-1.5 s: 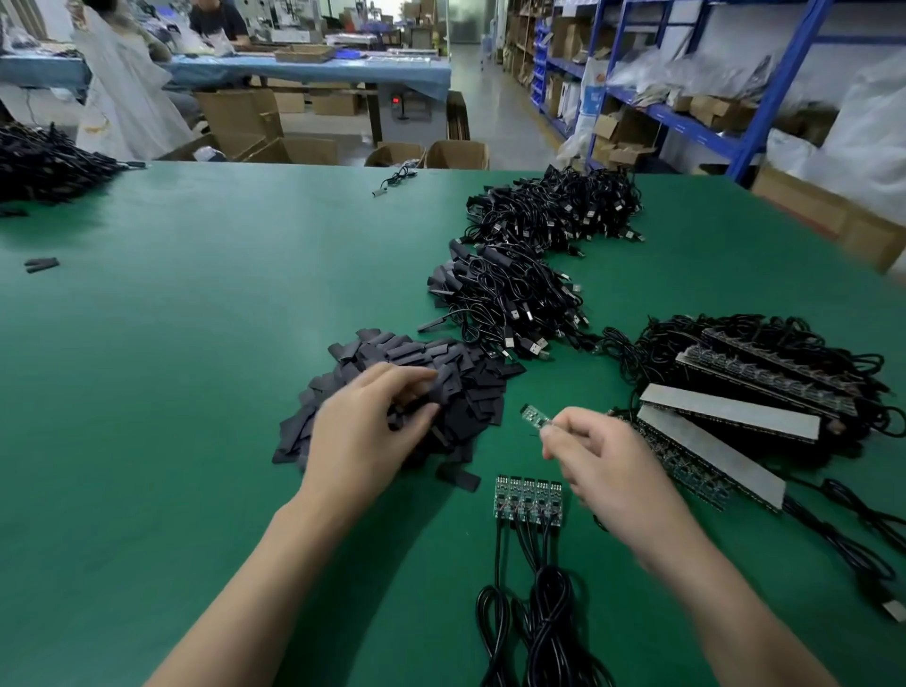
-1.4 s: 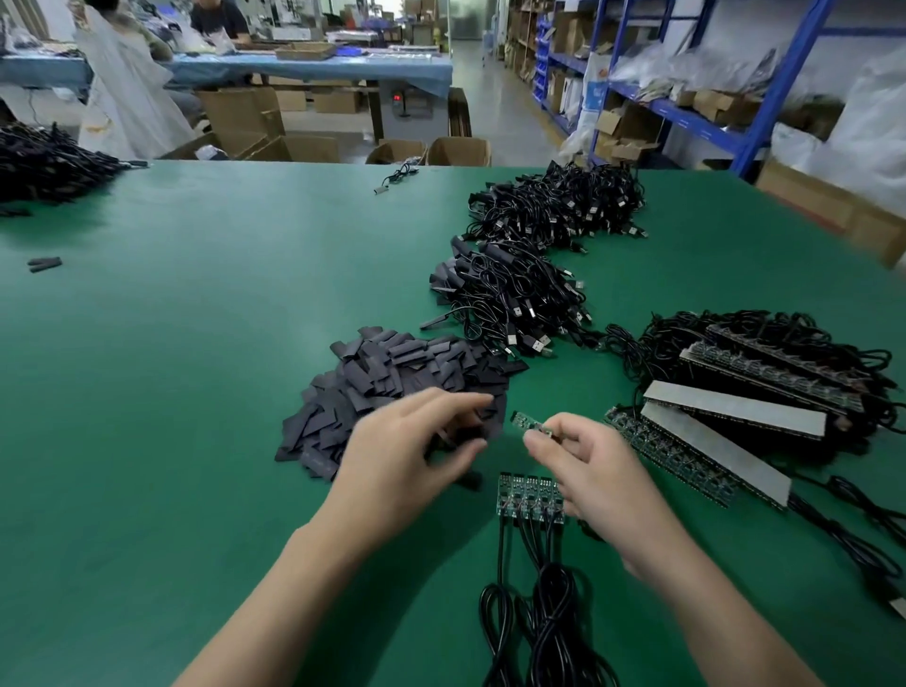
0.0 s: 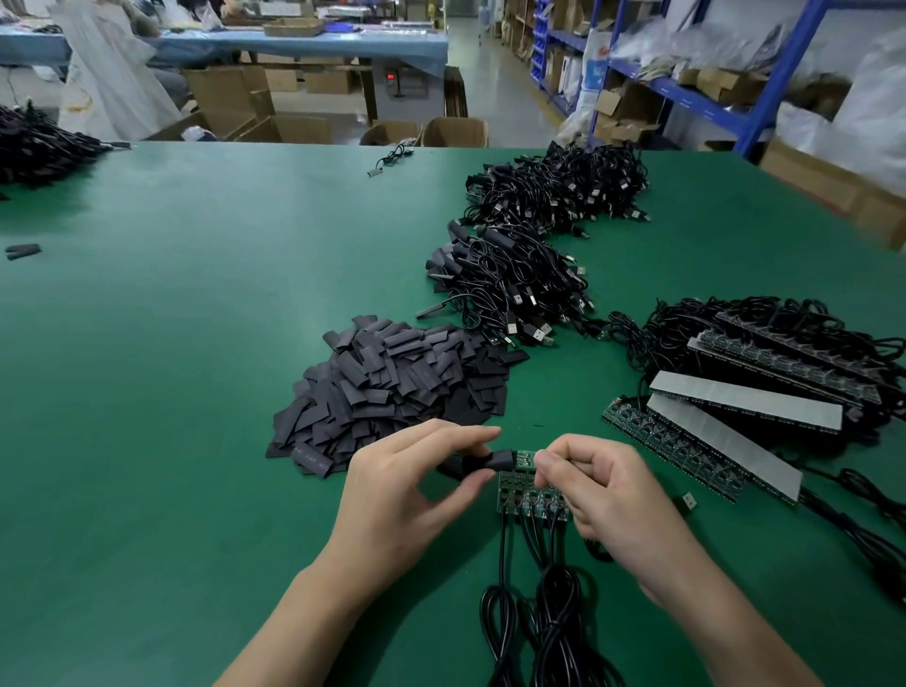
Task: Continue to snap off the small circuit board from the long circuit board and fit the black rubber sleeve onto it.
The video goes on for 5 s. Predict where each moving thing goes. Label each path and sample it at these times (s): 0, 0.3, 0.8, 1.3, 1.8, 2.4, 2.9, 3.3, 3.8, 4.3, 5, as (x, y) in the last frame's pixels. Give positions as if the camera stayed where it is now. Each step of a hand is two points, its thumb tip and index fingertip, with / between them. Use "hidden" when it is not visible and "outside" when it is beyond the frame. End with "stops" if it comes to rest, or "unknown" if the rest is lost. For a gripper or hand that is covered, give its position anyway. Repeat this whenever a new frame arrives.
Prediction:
circuit board strip with black cables: (532, 497) (532, 497) (532, 497) (532, 497) (532, 497) (532, 497) (532, 497) (510, 493) (504, 485) (527, 485) (541, 482)
small circuit board with USB cable: (524, 460) (521, 469) (516, 481) (519, 478) (510, 486) (511, 445) (488, 427) hidden hidden hidden hidden
black rubber sleeve: (487, 462) (489, 468) (495, 480) (498, 478) (501, 486) (509, 444) (487, 425) hidden hidden hidden hidden
small circuit board with USB cable: (504, 494) (504, 494) (504, 494) (504, 494) (504, 494) (504, 494) (504, 494) (490, 488) (493, 478) (497, 485) (485, 473)
left hand: (487, 466)/(491, 427) (487, 474)/(495, 438) (496, 489)/(505, 450) (498, 482)/(506, 448) (503, 485)/(512, 456) (488, 449)/(485, 424) (463, 425)/(464, 420) (517, 484)/(492, 462) (503, 476)/(496, 484) (506, 473)/(506, 482) (491, 461)/(488, 475)
right hand: (538, 453)/(538, 487) (536, 462)/(535, 493) (517, 473)/(520, 503) (528, 479)/(524, 500) (528, 485)/(527, 515) (531, 464)/(517, 480) (531, 480)/(533, 481) (577, 316)/(571, 334) (502, 475)/(499, 465) (503, 484)/(507, 489) (516, 490)/(513, 477)

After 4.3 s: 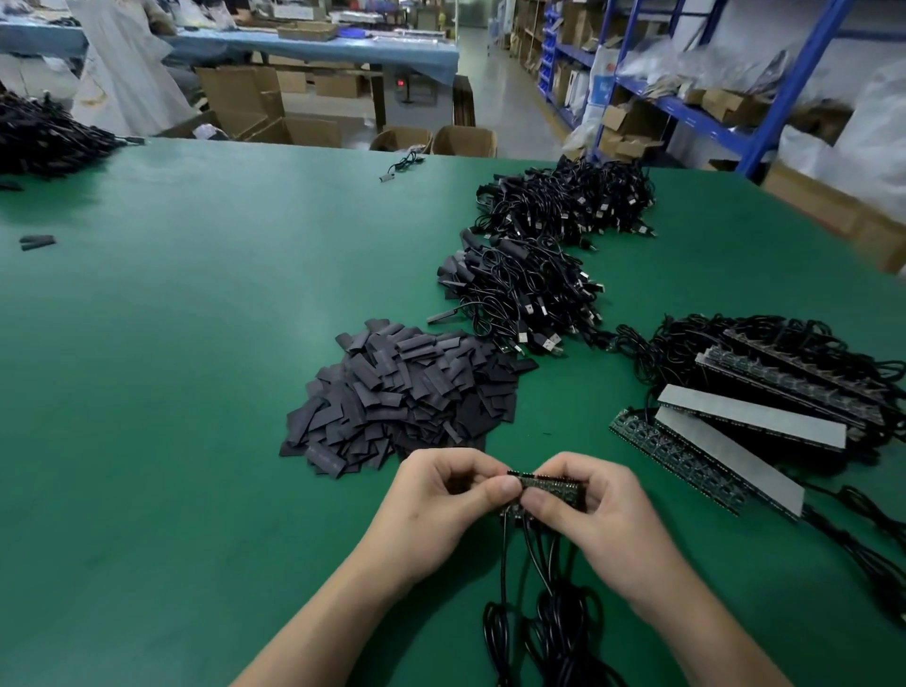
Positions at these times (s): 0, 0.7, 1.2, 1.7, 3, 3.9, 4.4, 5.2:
small circuit board with USB cable: (511, 492) (502, 479) (567, 441) (621, 388) (525, 486) (530, 483) (527, 490) (524, 454)
black rubber sleeve: (481, 480) (481, 480) (481, 480) (489, 485) (494, 481) (495, 476) (506, 488) (523, 452)
left hand: (520, 479)/(519, 488) (507, 467)/(504, 481) (489, 449)/(499, 435) (496, 489)/(487, 470) (499, 475)/(498, 470) (507, 487)/(507, 461) (520, 495)/(520, 471) (498, 458)/(494, 437)
right hand: (515, 490)/(519, 495) (528, 497)/(526, 483) (563, 481)/(543, 496) (627, 405)/(634, 454) (534, 492)/(555, 527) (534, 487)/(532, 509) (531, 490)/(530, 499) (541, 473)/(533, 493)

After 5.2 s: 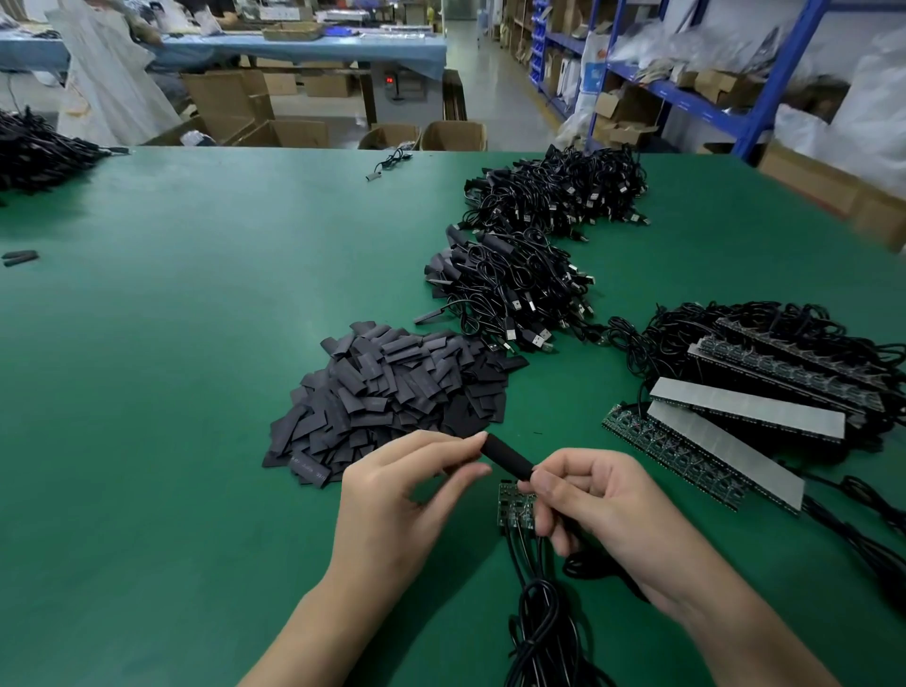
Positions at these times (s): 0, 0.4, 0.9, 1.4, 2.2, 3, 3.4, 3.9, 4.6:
circuit board strip with black cables: (517, 506) (517, 506) (517, 506) (517, 506) (517, 506) (516, 506) (528, 485) (528, 487) (543, 485)
small circuit board with USB cable: (508, 458) (510, 459) (518, 448) (506, 467) (592, 355) hidden hidden hidden hidden
small circuit board with USB cable: (504, 506) (504, 506) (504, 506) (504, 506) (504, 506) (500, 505) (500, 486) stops
left hand: (481, 463)/(478, 440) (483, 456)/(478, 441) (482, 459)/(491, 421) (479, 457)/(483, 444) (474, 450)/(480, 457) (488, 470)/(483, 474) (512, 497)/(477, 471) (506, 488)/(510, 490) (505, 479)/(511, 482)
right hand: (527, 477)/(519, 497) (526, 479)/(535, 489) (536, 467)/(540, 478) (508, 490)/(528, 488) (586, 360)/(585, 381) (505, 504)/(522, 503) (504, 492)/(514, 490) stops

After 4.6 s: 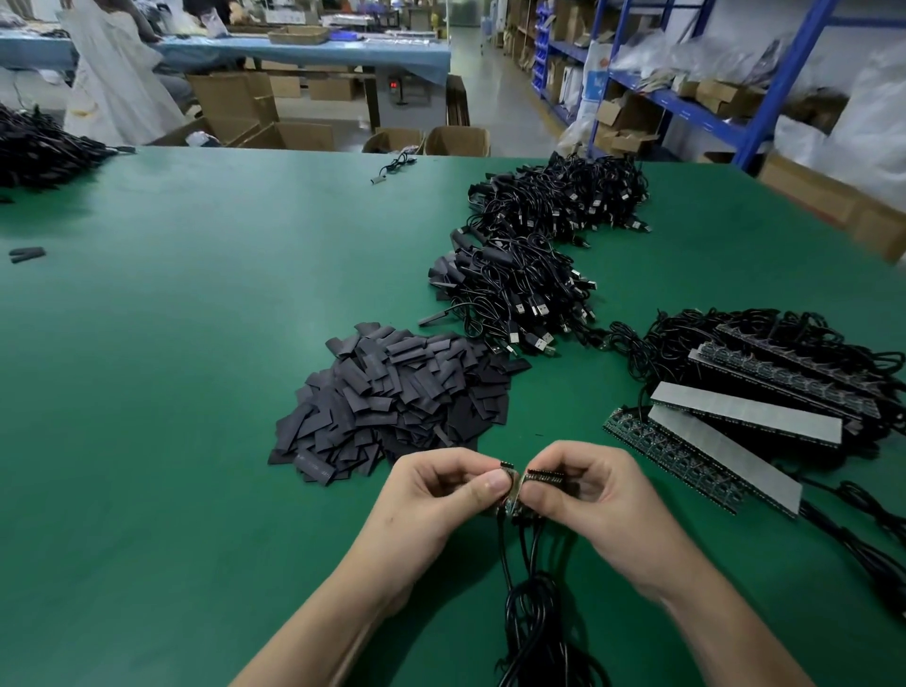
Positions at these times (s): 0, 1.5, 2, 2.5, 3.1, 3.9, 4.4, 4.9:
circuit board strip with black cables: (546, 483) (523, 504) stops
small circuit board with USB cable: (507, 482) (523, 460) (537, 445) (543, 437) (538, 454) (519, 477) stops
black rubber sleeve: hidden hidden (503, 484) (510, 479) (488, 465) stops
left hand: (509, 477)/(514, 481) (409, 371)/(402, 373) (503, 458)/(504, 464) (517, 500)/(506, 472) (486, 476)/(486, 460) (480, 468)/(489, 459) (484, 477)/(493, 460) (487, 480)/(495, 458)
right hand: (512, 488)/(517, 489) (526, 466)/(520, 494) (517, 479)/(515, 492) (525, 472)/(532, 494) (544, 466)/(542, 507) (525, 488)/(548, 513) (528, 489)/(551, 516) (531, 495)/(549, 516)

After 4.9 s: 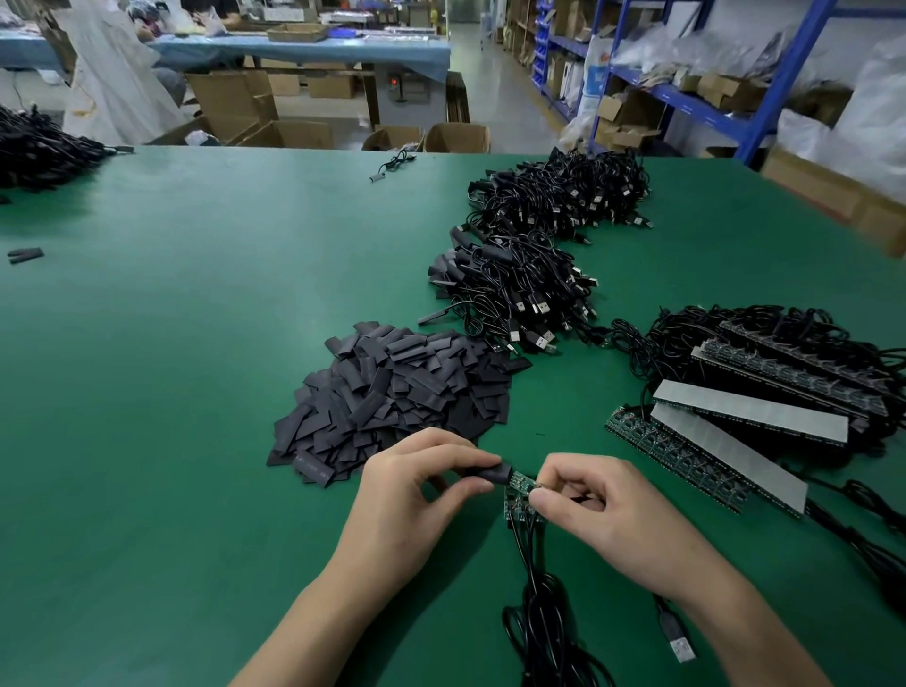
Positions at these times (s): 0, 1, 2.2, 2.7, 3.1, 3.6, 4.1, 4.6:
small circuit board with USB cable: (521, 483) (525, 488) (515, 491) (511, 494) (508, 457) (511, 462) (485, 442) (501, 230)
black rubber sleeve: (491, 472) (500, 485) (498, 490) (499, 492) (507, 456) (510, 461) (484, 440) (500, 228)
left hand: (487, 481)/(495, 458) (494, 487)/(502, 467) (516, 494)/(512, 474) (516, 500)/(514, 479) (485, 462)/(484, 434) (495, 464)/(491, 448) (466, 442)/(466, 425) (512, 494)/(520, 461)
right hand: (532, 496)/(551, 517) (531, 497)/(541, 515) (522, 493)/(524, 509) (520, 494)/(522, 511) (524, 478)/(516, 493) (524, 481)/(536, 484) (543, 502)/(538, 492) (527, 246)/(532, 232)

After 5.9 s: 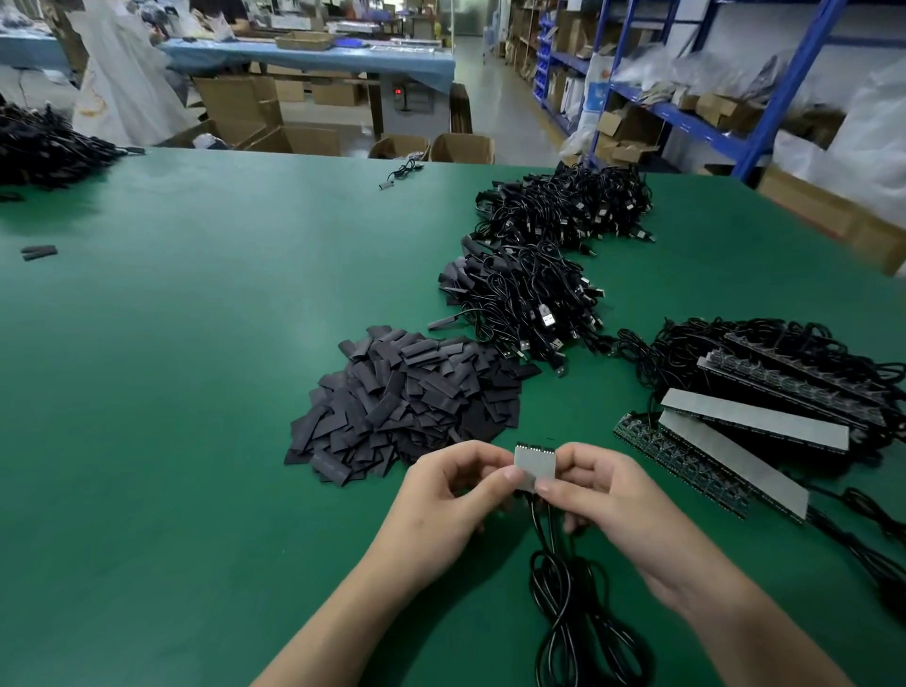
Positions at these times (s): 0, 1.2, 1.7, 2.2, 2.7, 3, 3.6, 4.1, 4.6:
circuit board strip with black cables: (535, 466) (533, 503) (562, 489) (579, 486) hidden hidden hidden hidden hidden
small circuit board with USB cable: (521, 465) (512, 502) (498, 482) (425, 425) (519, 487) (518, 473) (513, 480) stops
left hand: (515, 467)/(523, 470) (522, 468)/(518, 521) (504, 447)/(512, 507) (417, 392)/(446, 435) (518, 462)/(522, 468) (427, 431)/(429, 407) (428, 439)/(429, 413) (429, 438)/(435, 424) (432, 440)/(428, 422)
right hand: (531, 483)/(528, 482) (511, 492)/(521, 515) (540, 471)/(549, 498) (552, 482)/(579, 512) (514, 497)/(508, 520) (527, 489)/(521, 520) (518, 497)/(520, 523) stops

